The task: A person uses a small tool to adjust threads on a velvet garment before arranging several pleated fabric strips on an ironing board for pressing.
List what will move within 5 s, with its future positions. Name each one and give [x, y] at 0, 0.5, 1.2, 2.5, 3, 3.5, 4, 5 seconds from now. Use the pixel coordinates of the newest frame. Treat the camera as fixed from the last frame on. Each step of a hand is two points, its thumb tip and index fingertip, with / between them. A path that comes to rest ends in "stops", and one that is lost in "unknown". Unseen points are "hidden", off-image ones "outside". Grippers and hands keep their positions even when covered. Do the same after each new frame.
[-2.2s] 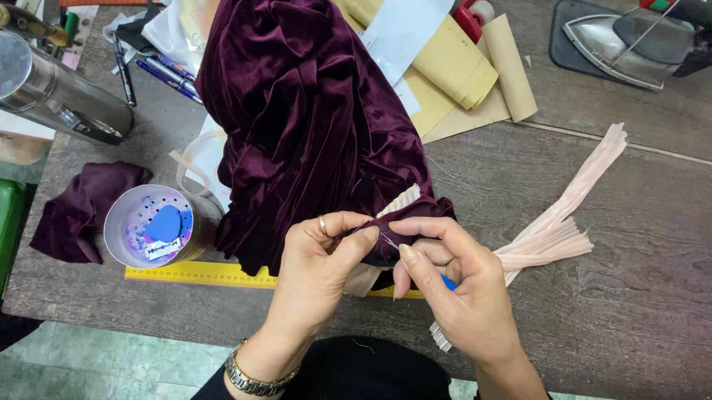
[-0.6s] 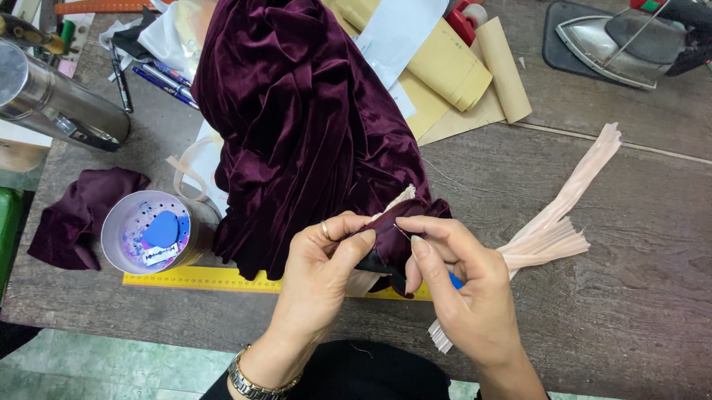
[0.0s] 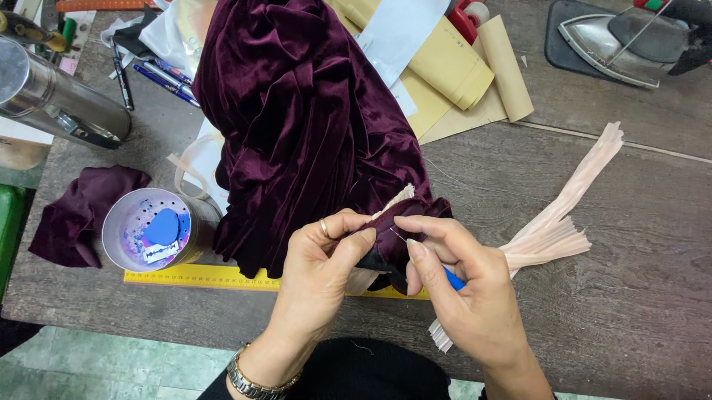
blue-handled seam ripper: [447, 274] [442, 274] [443, 275] [445, 248] [451, 278] [452, 279] [447, 278] [444, 276]
left hand: [373, 231]/[386, 232] [381, 231]/[385, 230] [381, 231]/[384, 232] [397, 246]/[397, 234] [381, 232]/[386, 233] stops
right hand: [411, 250]/[398, 225] [406, 252]/[394, 230] [408, 253]/[396, 231] [445, 219]/[416, 215] [415, 252]/[403, 226] [415, 253]/[401, 228] [409, 256]/[396, 233] [406, 254]/[400, 238]

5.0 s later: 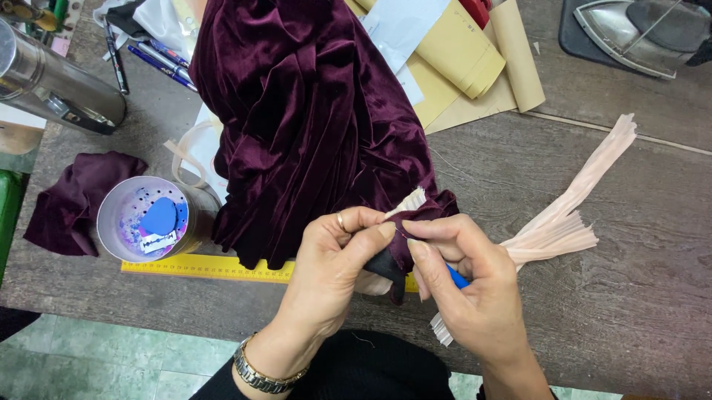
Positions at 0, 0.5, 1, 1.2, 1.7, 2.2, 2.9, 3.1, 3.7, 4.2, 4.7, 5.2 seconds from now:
blue-handled seam ripper: [452, 272] [449, 260] [477, 273] [459, 278] [457, 275] [459, 273] [453, 273] [452, 271] [448, 269] [476, 238] [444, 237] [455, 224]
left hand: [392, 226]/[397, 233] [399, 231]/[403, 237] [388, 227]/[396, 235] [388, 228]/[395, 233] [388, 225]/[393, 233] [387, 222]/[390, 232] [387, 225]/[390, 233] [388, 224]/[392, 235] [391, 220]/[397, 234] [390, 226]/[398, 238] [395, 232]/[401, 244] [421, 276]/[399, 259]
right hand: [412, 249]/[407, 232] [446, 222]/[419, 227] [438, 242]/[421, 224] [420, 255]/[412, 230] [416, 252]/[409, 228] [421, 245]/[405, 229] [414, 250]/[405, 228] [413, 250]/[407, 228] [409, 249]/[408, 229] [456, 217]/[442, 209] [413, 237]/[425, 246] [418, 231]/[417, 227]

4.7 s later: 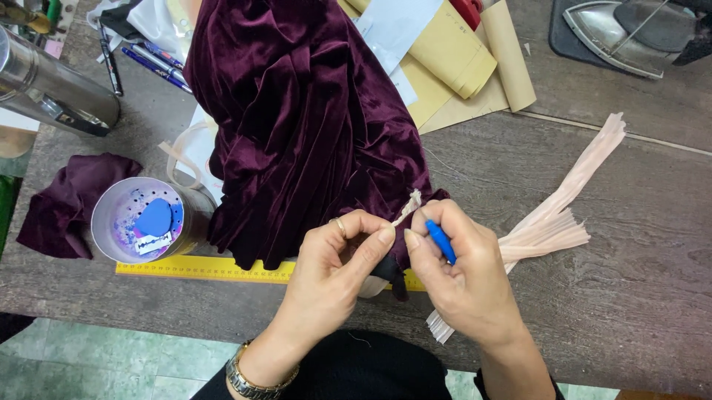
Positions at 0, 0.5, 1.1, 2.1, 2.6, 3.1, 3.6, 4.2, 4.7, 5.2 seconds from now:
blue-handled seam ripper: [438, 238] [450, 225] [456, 282] [442, 284] [441, 283] [436, 283] [431, 284] [436, 286] [427, 288] [493, 269]
left hand: [391, 232]/[396, 244] [417, 276]/[395, 260] [374, 240]/[366, 257] [376, 244]/[369, 257] [381, 246]/[371, 260] [379, 250]/[374, 262] [379, 248]/[374, 265] [380, 253]/[379, 264] [385, 262]/[375, 273] [377, 253]/[367, 276]
right hand: [408, 237]/[420, 247] [413, 232]/[412, 228] [421, 263]/[407, 234] [405, 265]/[393, 237] [405, 263]/[393, 238] [397, 267]/[386, 240] [393, 265]/[378, 243] [402, 270]/[385, 237] [391, 270]/[377, 251] [468, 228]/[436, 235]

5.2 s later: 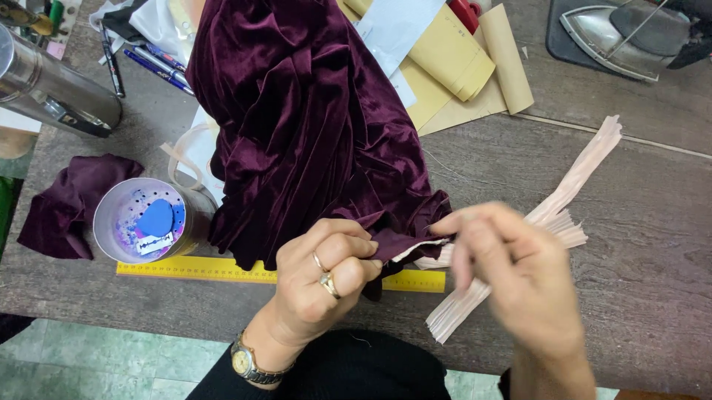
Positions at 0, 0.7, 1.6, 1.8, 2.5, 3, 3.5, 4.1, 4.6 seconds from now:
blue-handled seam ripper: [489, 261] [454, 240] [460, 238] [431, 250] [451, 246] [437, 288] stops
left hand: [377, 246]/[367, 269] [367, 256]/[359, 273] [337, 250]/[328, 256] [337, 251]/[351, 231] [348, 240]/[356, 255] [351, 236]/[353, 256] [361, 239]/[365, 254] [358, 245]/[363, 259] [361, 245]/[364, 259]
right hand: [465, 222]/[434, 230] [403, 251]/[418, 263] [417, 237]/[408, 230] [384, 256]/[395, 252] [413, 264]/[403, 209] [402, 269]/[383, 251] [405, 266]/[395, 249] stops

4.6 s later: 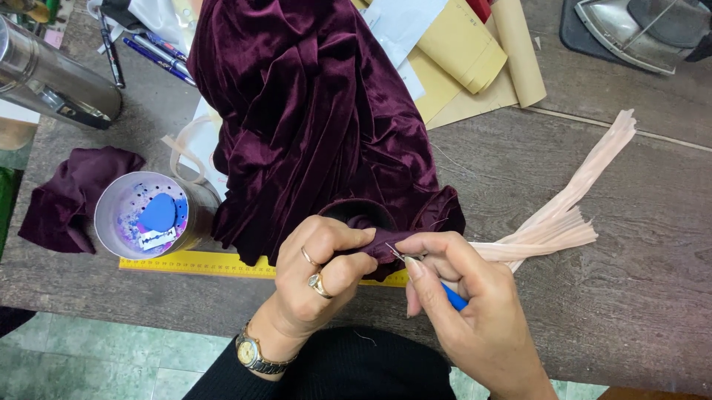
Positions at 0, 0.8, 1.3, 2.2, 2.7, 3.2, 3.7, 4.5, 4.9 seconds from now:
left hand: [366, 246]/[368, 261] [371, 245]/[370, 262] [376, 245]/[369, 263] [379, 243]/[383, 259] [381, 245]/[379, 259] [383, 246]/[378, 260] [386, 248]/[377, 258] [382, 243]/[380, 259] [383, 247]/[374, 261]
right hand: [410, 268]/[400, 254] [402, 266]/[394, 234] [404, 265]/[394, 232] [414, 250]/[390, 227] [411, 262]/[393, 221] [412, 262]/[396, 220] [412, 260]/[394, 221] stops

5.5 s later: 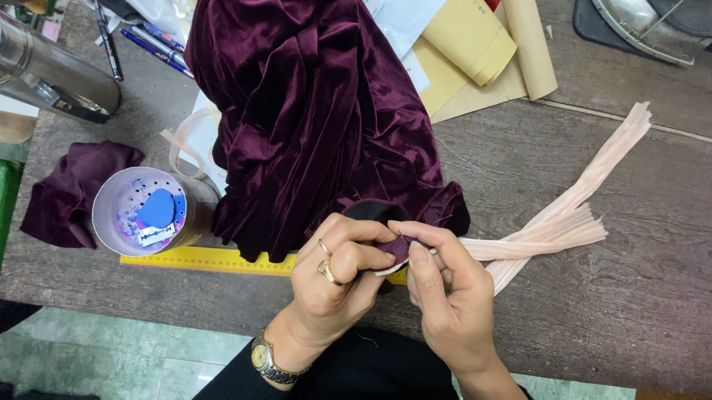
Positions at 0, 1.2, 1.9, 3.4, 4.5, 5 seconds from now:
blue-handled seam ripper: [439, 280] [446, 258] [441, 259] [450, 295] [496, 265] [445, 270]
left hand: [390, 250]/[384, 261] [374, 246]/[373, 263] [383, 263]/[366, 275] [369, 249]/[379, 260] [376, 221]/[380, 240] [371, 213]/[360, 257]
right hand: [415, 251]/[395, 227] [390, 269]/[381, 254] [407, 248]/[410, 261] [408, 275]/[395, 238] [464, 227]/[435, 212] [410, 249]/[396, 215]

